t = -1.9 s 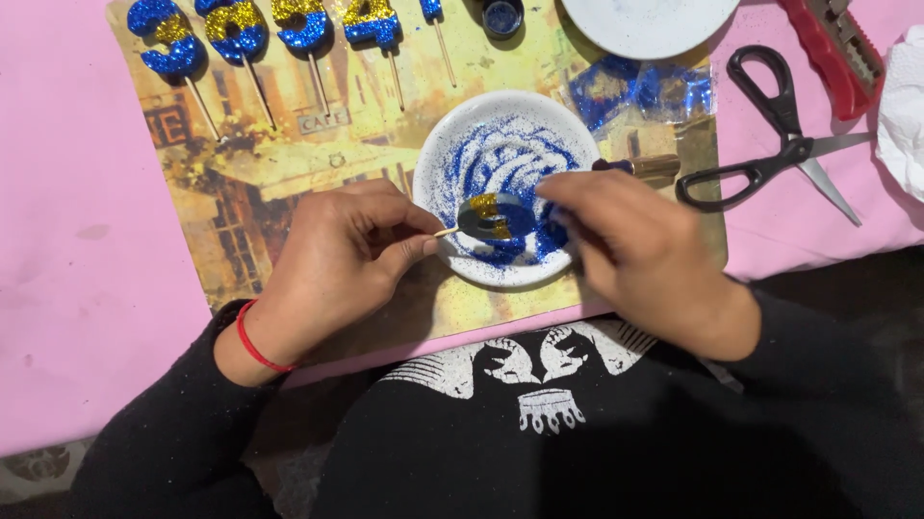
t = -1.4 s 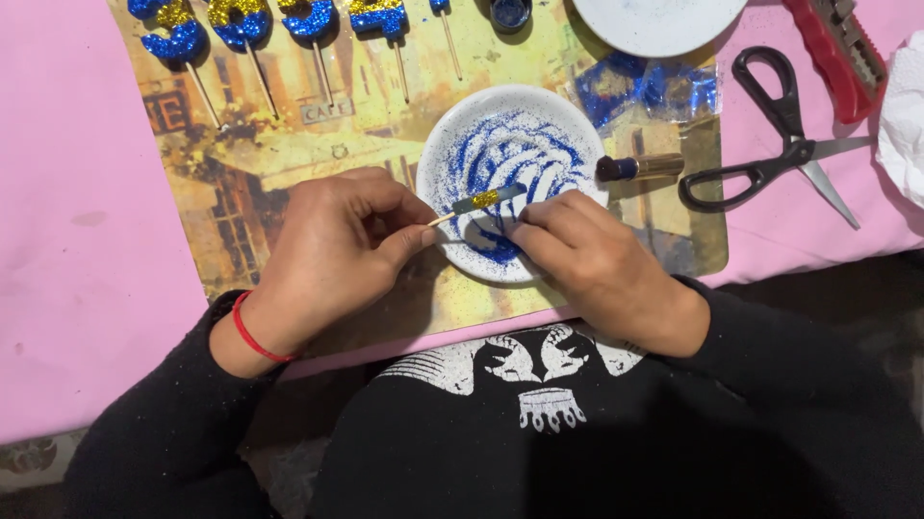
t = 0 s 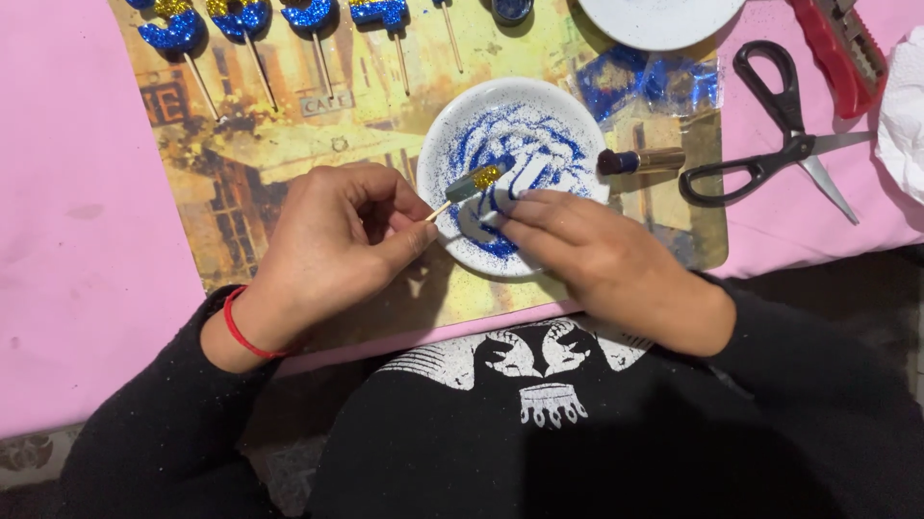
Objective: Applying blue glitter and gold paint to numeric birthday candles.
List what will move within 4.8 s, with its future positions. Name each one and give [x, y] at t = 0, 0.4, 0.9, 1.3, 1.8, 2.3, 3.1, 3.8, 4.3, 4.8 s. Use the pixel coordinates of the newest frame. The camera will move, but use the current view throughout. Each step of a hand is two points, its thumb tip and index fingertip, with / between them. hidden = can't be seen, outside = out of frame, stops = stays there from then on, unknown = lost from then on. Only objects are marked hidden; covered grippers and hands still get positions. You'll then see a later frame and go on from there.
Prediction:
left hand: [426, 228]/[418, 235] [425, 224]/[417, 234] [426, 225]/[418, 233] [429, 230]/[422, 242] [436, 241]/[425, 256] [435, 240]/[425, 256] [432, 228]/[425, 233] [444, 242]/[433, 252] [443, 239]/[432, 249] [433, 231]/[424, 238]
right hand: [528, 259]/[505, 219] [537, 233]/[529, 204] [505, 241]/[508, 203] [539, 220]/[514, 209] [573, 176]/[557, 186] [560, 168]/[552, 175] [518, 228]/[516, 208] [572, 160]/[548, 177] [563, 176]/[561, 167] [525, 246]/[502, 222]

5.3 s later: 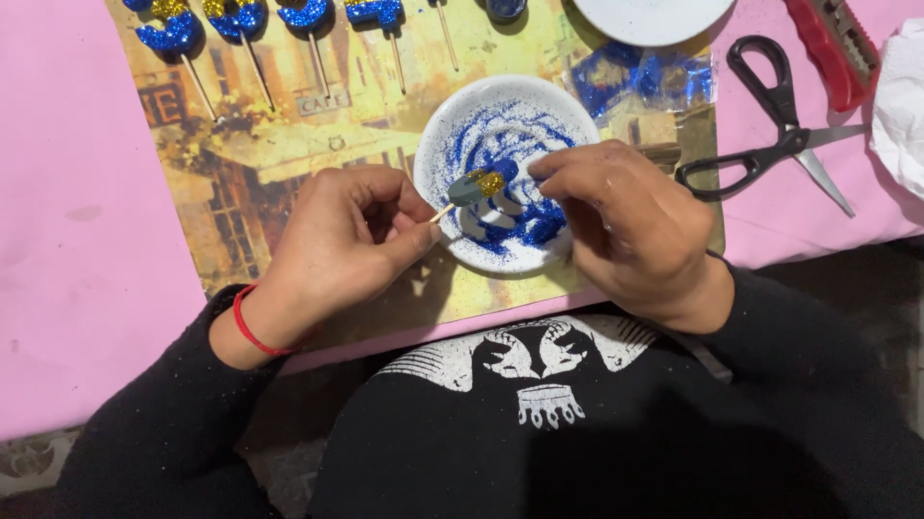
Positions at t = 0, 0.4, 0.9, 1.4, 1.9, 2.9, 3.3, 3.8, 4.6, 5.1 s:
glittered number zero candle: [485, 183] [488, 182] [495, 185] [504, 190] [504, 183] [501, 212] [513, 189] [523, 182] [517, 166] [511, 137]
left hand: [436, 230]/[425, 237] [439, 230]/[430, 240] [453, 243]/[444, 248] [456, 251]/[449, 250] [456, 247]/[450, 248] [457, 226]/[454, 210] [471, 243]/[469, 227] [474, 246]/[470, 237] [468, 225]/[456, 228] [474, 214]/[475, 203]
right hand: [573, 174]/[547, 184] [583, 174]/[568, 148] [607, 239]/[604, 131] [629, 268]/[606, 136] [620, 219]/[648, 136] [535, 206]/[523, 202] [547, 205]/[530, 201] [603, 190]/[584, 152] [628, 242]/[643, 146] [538, 209]/[533, 193]

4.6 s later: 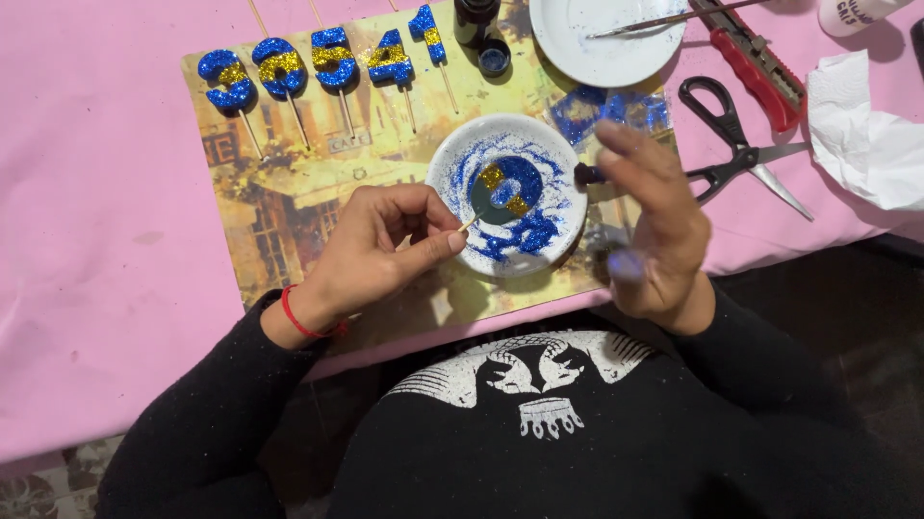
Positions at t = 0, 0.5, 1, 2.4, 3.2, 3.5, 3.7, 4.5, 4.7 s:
glittered number zero candle: [505, 190] [499, 166] [516, 173] [463, 142] [490, 164] stops
long thin brown paintbrush: [684, 16] [684, 16] [718, 26] outside [631, 187] [623, 168] [618, 165] [603, 158] [620, 163]
left hand: [467, 240]/[457, 243] [471, 229]/[472, 222] [484, 236]/[489, 235] [459, 227]/[467, 216] [475, 249]/[485, 244] stops
right hand: [597, 242]/[599, 164] [527, 228]/[521, 214] [745, 18]/[729, 38] outside [633, 235]/[620, 194] [626, 214]/[607, 183] [621, 205]/[600, 183] [611, 185]/[588, 186] [627, 181]/[602, 187]

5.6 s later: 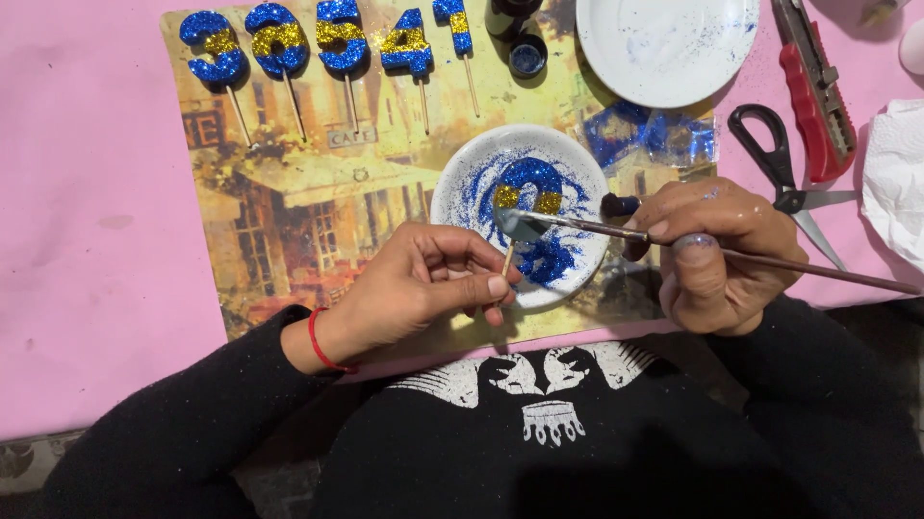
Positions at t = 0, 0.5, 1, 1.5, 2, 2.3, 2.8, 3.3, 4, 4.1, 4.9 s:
glittered number zero candle: [527, 199] [521, 205] [522, 215] [521, 221] [520, 214] [520, 216] stops
long thin brown paintbrush: [710, 249] [738, 268] [736, 297] [734, 309] [726, 331] [734, 313] [716, 295] [688, 330] [733, 320] stops
left hand: [504, 292]/[514, 282] [507, 284]/[509, 281] [507, 276]/[511, 273] stops
right hand: [691, 238]/[659, 231] [747, 261]/[711, 260] [705, 275]/[674, 264] [695, 295]/[660, 275] [665, 311]/[641, 281] [670, 296]/[655, 267] [665, 280]/[652, 254] [643, 318]/[632, 281] [686, 301]/[672, 269] [680, 304]/[669, 267] [697, 303]/[679, 271]

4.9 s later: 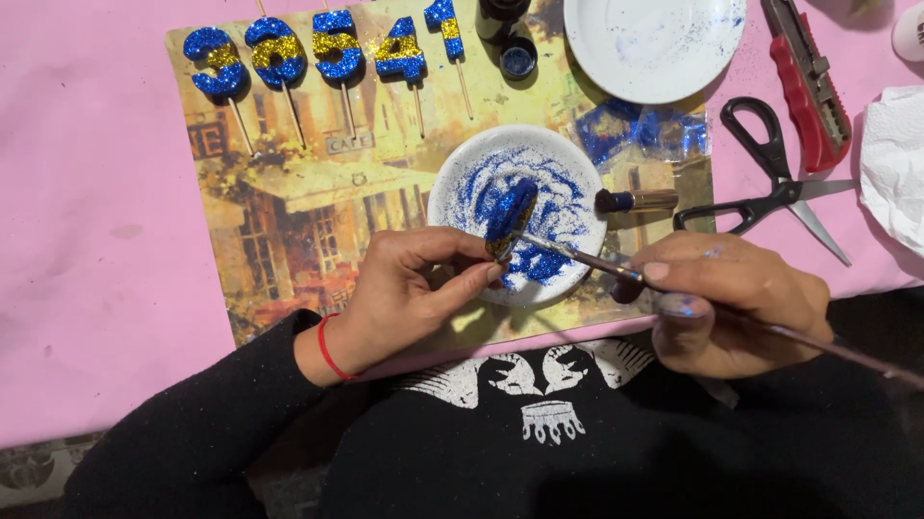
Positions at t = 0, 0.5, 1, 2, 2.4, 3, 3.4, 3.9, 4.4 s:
glittered number zero candle: [510, 219] [502, 221] [489, 219] [505, 204] [524, 205] [524, 204] [518, 199] [511, 191] [511, 192]
long thin brown paintbrush: [720, 308] [717, 277] [703, 315] [718, 265] [718, 233] [716, 232] [720, 231] [672, 244] [666, 243]
left hand: [499, 272]/[497, 266] [496, 271]/[502, 268] [496, 279]/[508, 258] [501, 286]/[509, 279] [504, 292]/[510, 285] [504, 295]/[509, 289] [499, 292]/[507, 285] stops
right hand: [681, 294]/[664, 263] [675, 267]/[658, 248] [655, 306]/[644, 268] [707, 256]/[677, 239] [707, 225]/[679, 219] [689, 222]/[658, 223] [698, 221]/[669, 219] [658, 247]/[645, 229] [648, 252]/[647, 232]

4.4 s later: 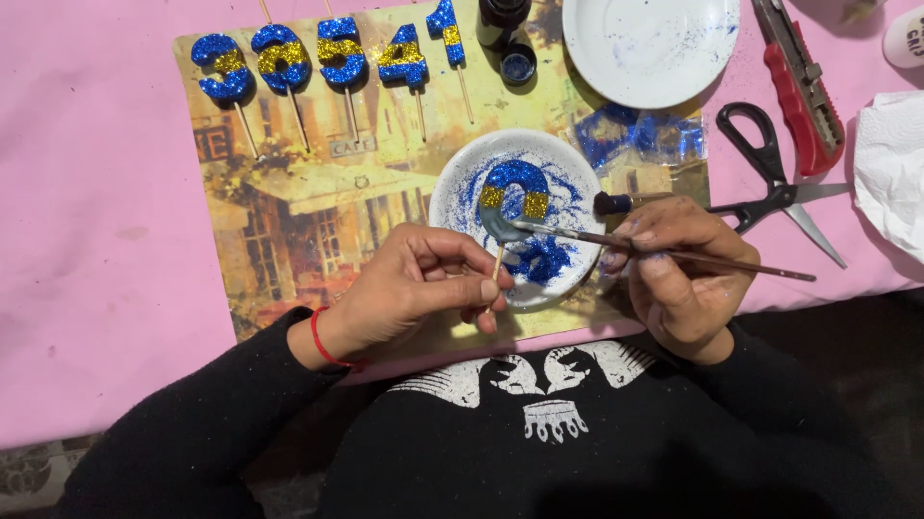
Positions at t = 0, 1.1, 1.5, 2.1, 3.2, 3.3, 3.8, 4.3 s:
long thin brown paintbrush: [664, 251] [671, 262] [678, 252] [676, 241] [694, 242] [702, 243] [692, 244] [688, 240]
right hand: [646, 259]/[645, 239] [645, 257]/[639, 244] [656, 249]/[650, 238] [653, 233]/[653, 228] [680, 225]/[680, 228] [683, 226]/[683, 228] [670, 226]/[666, 229] [672, 226]/[667, 228]

